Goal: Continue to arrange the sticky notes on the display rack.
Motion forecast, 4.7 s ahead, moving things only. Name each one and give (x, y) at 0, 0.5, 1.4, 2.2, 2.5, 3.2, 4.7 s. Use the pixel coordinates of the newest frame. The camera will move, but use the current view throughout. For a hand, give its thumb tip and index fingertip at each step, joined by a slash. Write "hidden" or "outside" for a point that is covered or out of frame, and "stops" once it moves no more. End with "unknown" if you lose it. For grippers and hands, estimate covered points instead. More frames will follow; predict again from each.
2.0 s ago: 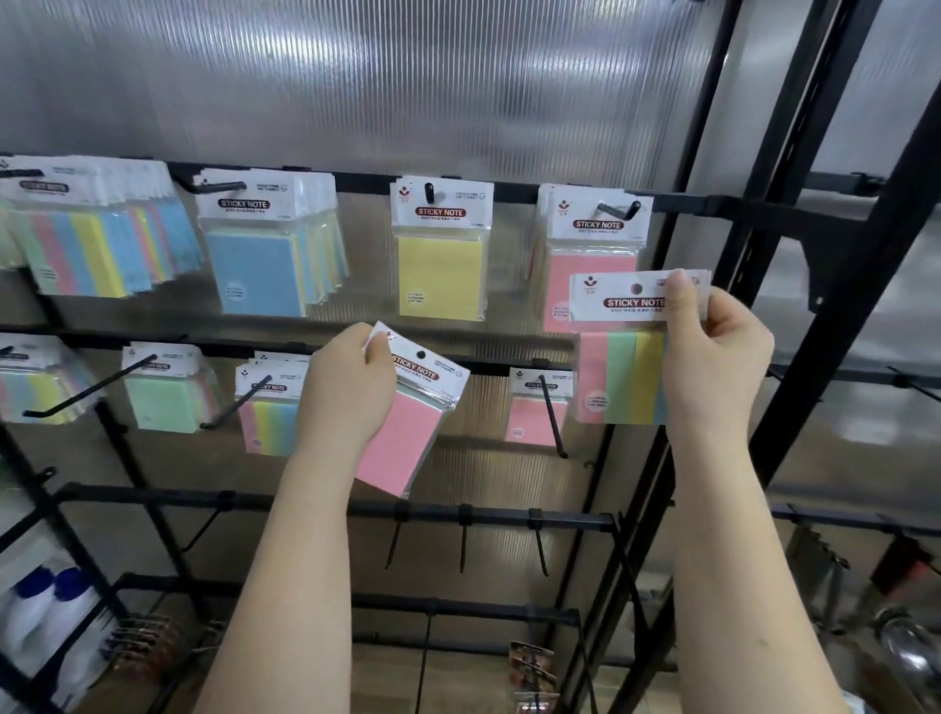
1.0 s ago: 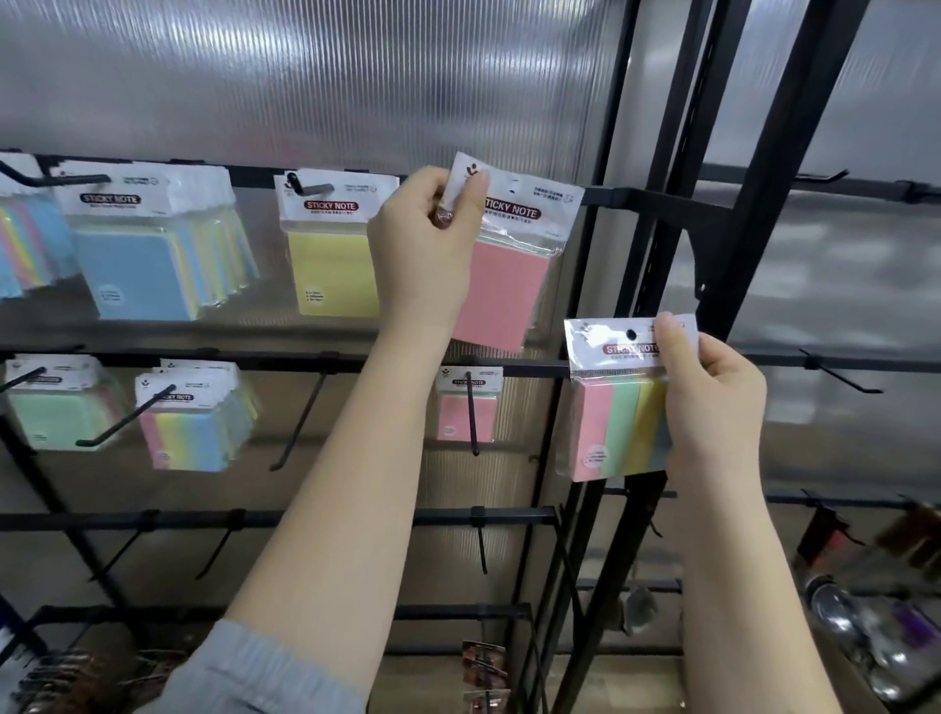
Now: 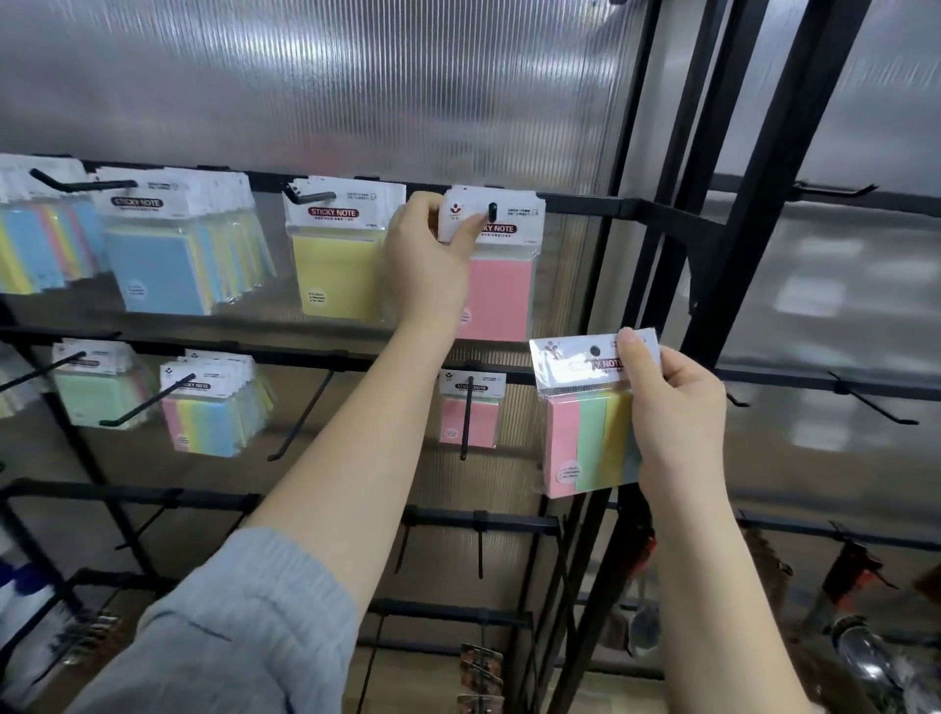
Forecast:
multicolor striped sticky note pack: (595, 415) (525, 435) (6, 477) outside outside outside outside
green split sticky note pack: (94, 386) (94, 386) (94, 386) (94, 386) (94, 386) (94, 386) (72, 393)
left hand: (478, 211)/(453, 223) (334, 306)/(342, 317) outside outside outside outside outside
right hand: (628, 328)/(604, 367) (551, 352)/(531, 383) outside outside outside outside (84, 368)/(65, 386)

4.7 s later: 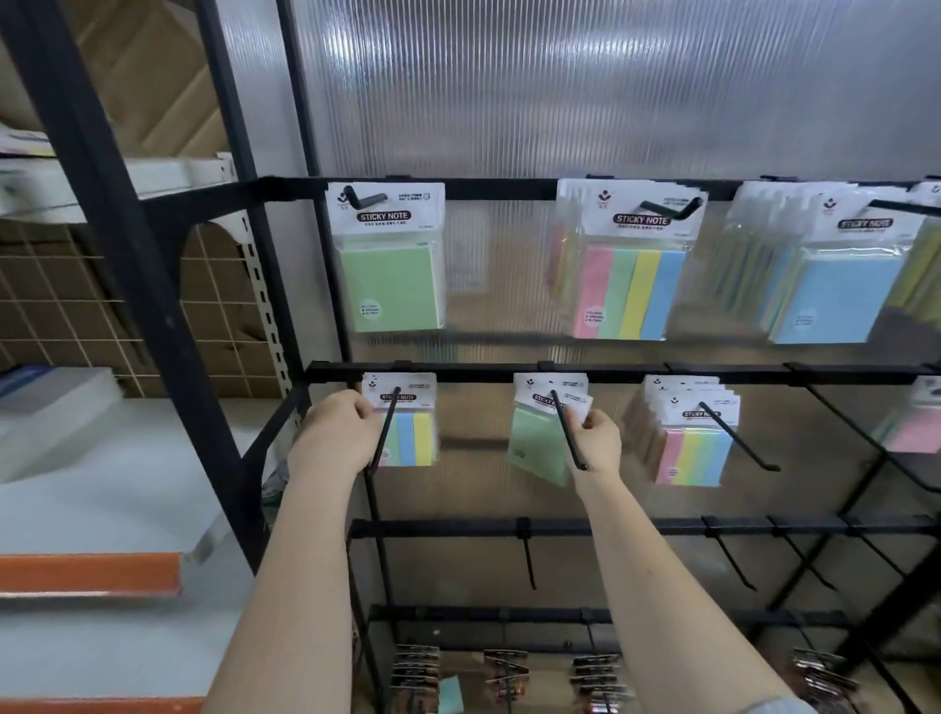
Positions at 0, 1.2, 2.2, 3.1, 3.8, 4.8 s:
green split sticky note pack: (547, 431) (625, 509) (632, 539) (910, 595) (875, 510) (837, 474)
multicolor striped sticky note pack: (401, 421) (403, 427) (353, 518) (597, 544) (699, 274) (637, 264)
left hand: (366, 404)/(372, 410) (371, 417)/(369, 434) (320, 437)/(327, 467) (535, 442)/(544, 498) (678, 172)/(670, 237) (612, 202)/(598, 223)
right hand: (566, 404)/(564, 426) (623, 436)/(627, 455) (660, 467)/(683, 515) outside outside (923, 404)/(909, 455)

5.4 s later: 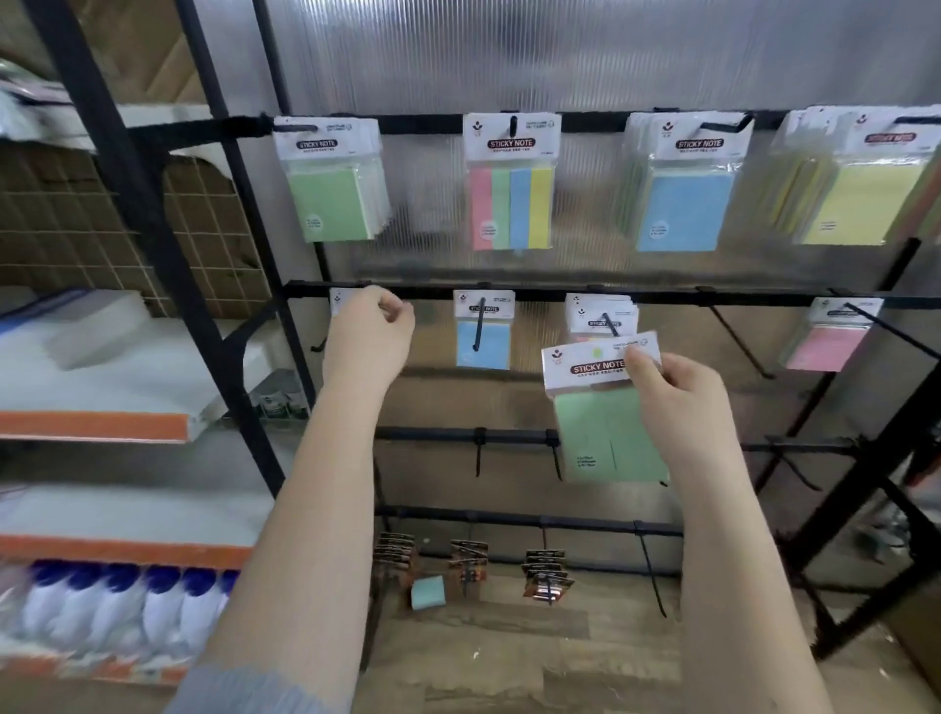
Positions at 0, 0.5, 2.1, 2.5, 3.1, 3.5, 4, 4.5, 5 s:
green split sticky note pack: (607, 411) (480, 358) (302, 180) (317, 179) stops
green sticky note pack: (341, 305) (341, 305) (341, 305) (341, 305) (341, 305) (353, 332) (331, 357) (310, 374) (277, 392)
blue sticky note pack: (484, 330) (484, 330) (484, 330) (484, 330) (484, 330) (484, 330) (484, 330) (476, 344) (472, 381)
left hand: (403, 297)/(403, 303) (282, 362)/(293, 363) (285, 311)/(301, 310) (301, 306)/(312, 307) (339, 318)/(343, 322) (339, 308)/(342, 321) (317, 310)/(320, 323) (305, 320)/(315, 336) (280, 325)/(291, 351)
right hand: (632, 345)/(635, 389) (494, 297)/(490, 346) (313, 112)/(327, 160) (345, 129)/(362, 126) (471, 265)/(470, 280) (515, 309)/(509, 317) (505, 316)/(514, 319) (493, 319)/(487, 349) (500, 349)/(482, 374)

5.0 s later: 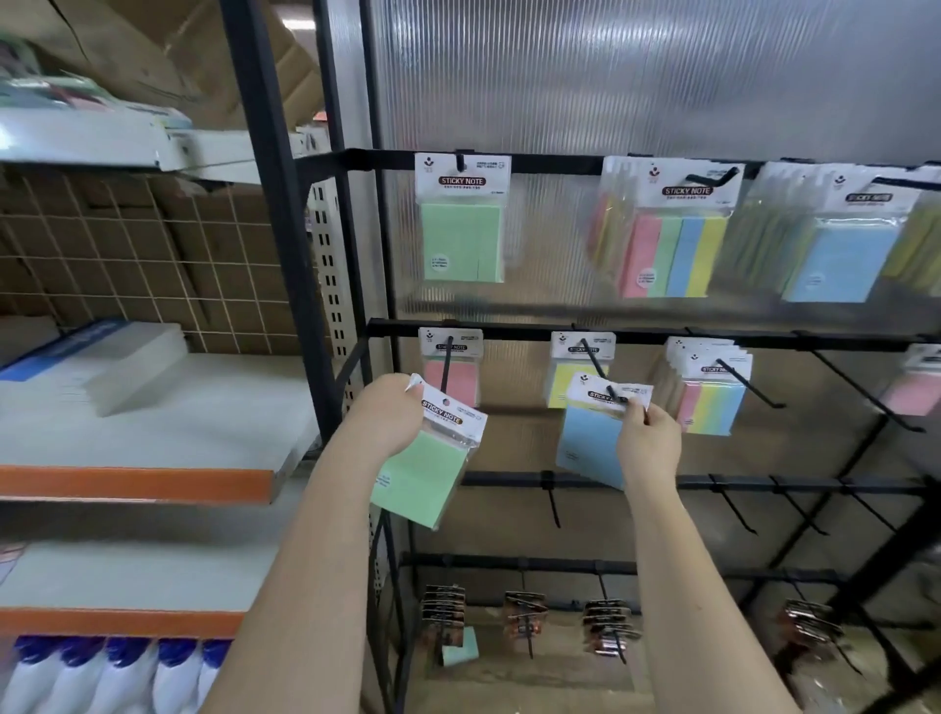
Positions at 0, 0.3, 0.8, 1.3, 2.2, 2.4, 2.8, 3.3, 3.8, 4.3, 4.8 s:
green sticky note pack: (426, 455) (420, 481) (529, 479) (682, 461) (682, 399) (678, 393) (681, 387) (708, 392) (637, 406) (491, 339) (463, 248)
blue sticky note pack: (601, 433) (630, 466) (791, 476) outside (929, 240) (903, 248) (862, 239) stops
left hand: (411, 375)/(420, 404) (399, 394)/(409, 426) (517, 394)/(522, 425) (660, 383)/(678, 422) (661, 330)/(686, 356) (658, 325)/(674, 351) (668, 315)/(680, 346) (692, 323)/(709, 356) (635, 327)/(616, 363) (474, 256)/(480, 286) (433, 160)/(438, 205)
right hand: (637, 399)/(626, 428) (677, 431)/(662, 469) (867, 437)/(838, 479) outside outside outside (905, 184)/(914, 217) (929, 211)/(926, 205) (861, 326)/(813, 338) (633, 380)/(626, 373) (598, 385)/(616, 369)

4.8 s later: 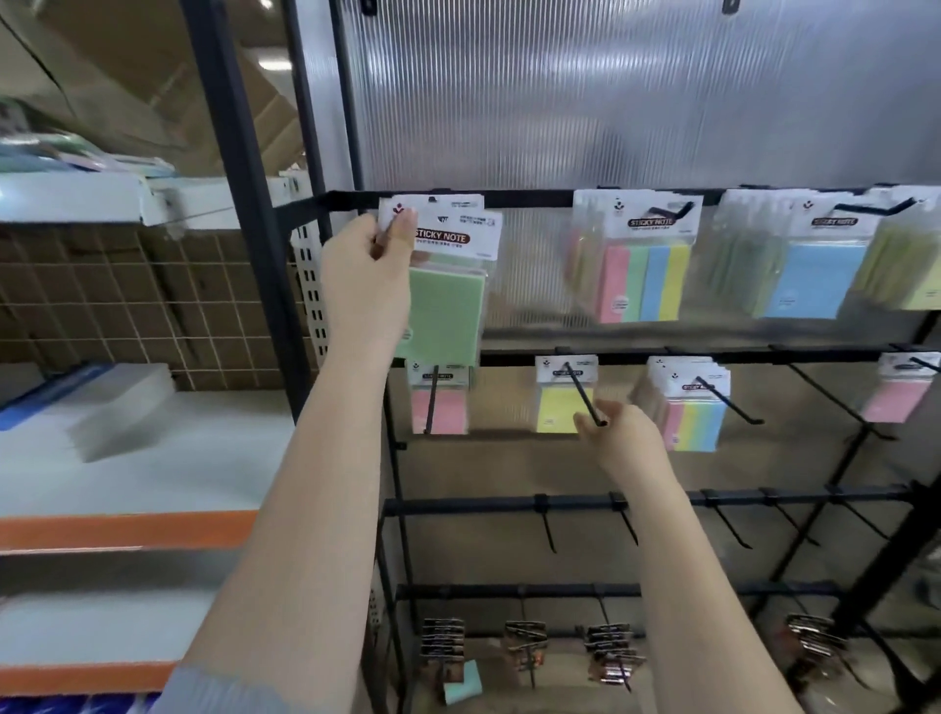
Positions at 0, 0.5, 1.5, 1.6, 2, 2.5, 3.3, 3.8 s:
green sticky note pack: (440, 286) (427, 256) (434, 262) stops
yellow sticky note pack: (563, 395) (563, 395) (563, 395) (563, 395) (563, 395) (565, 396) (586, 431) (627, 458)
left hand: (406, 207)/(412, 249) (399, 183)/(415, 217) (426, 209)/(414, 220) (425, 212)/(410, 222) (389, 315)/(390, 311) (407, 365)/(420, 365) (406, 385)/(417, 385) (417, 395)/(412, 401)
right hand: (580, 411)/(598, 394) (584, 385)/(595, 372) (577, 366)/(586, 357) (578, 368)/(589, 359) (586, 382)/(591, 375) (584, 383)/(582, 389) (607, 392)/(599, 414) (628, 394)/(650, 419)

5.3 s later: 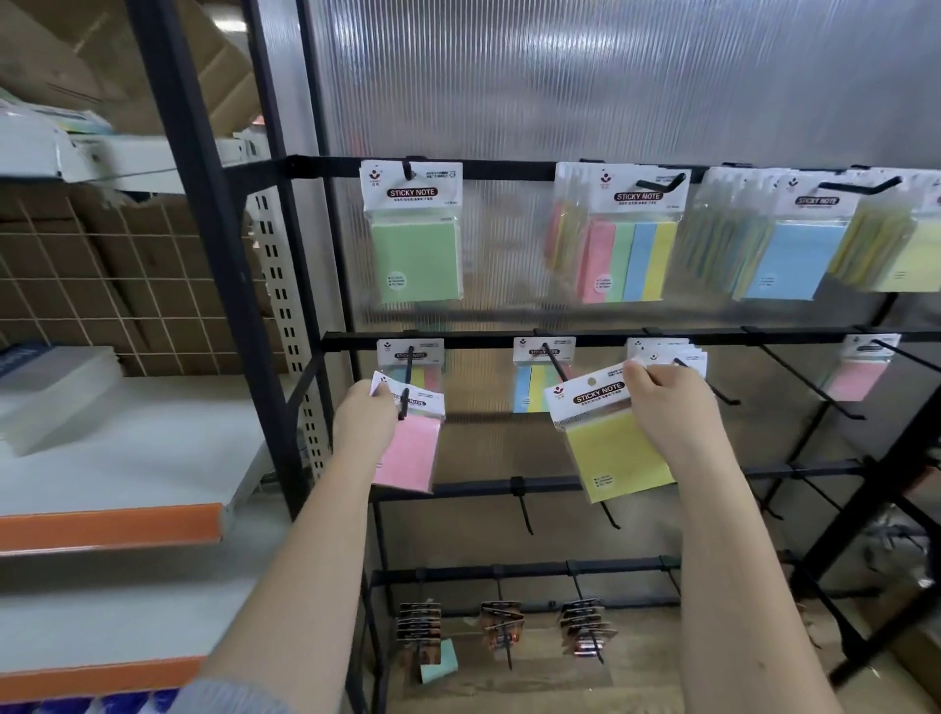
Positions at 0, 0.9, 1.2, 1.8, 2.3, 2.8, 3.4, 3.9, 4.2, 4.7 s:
yellow sticky note pack: (612, 433) (906, 505) outside outside outside outside outside stops
pink sticky note pack: (404, 434) (582, 442) (758, 433) (908, 394) (881, 358) (877, 336) (856, 324) (916, 323) outside outside
left hand: (377, 382)/(385, 394) (550, 362)/(548, 379) (706, 357)/(713, 388) (836, 325)/(841, 356) (824, 292)/(821, 325) (818, 272)/(832, 303) (823, 254)/(805, 285) (880, 253)/(851, 284) outside outside
right hand: (637, 362)/(657, 399) outside outside outside outside outside outside outside outside outside

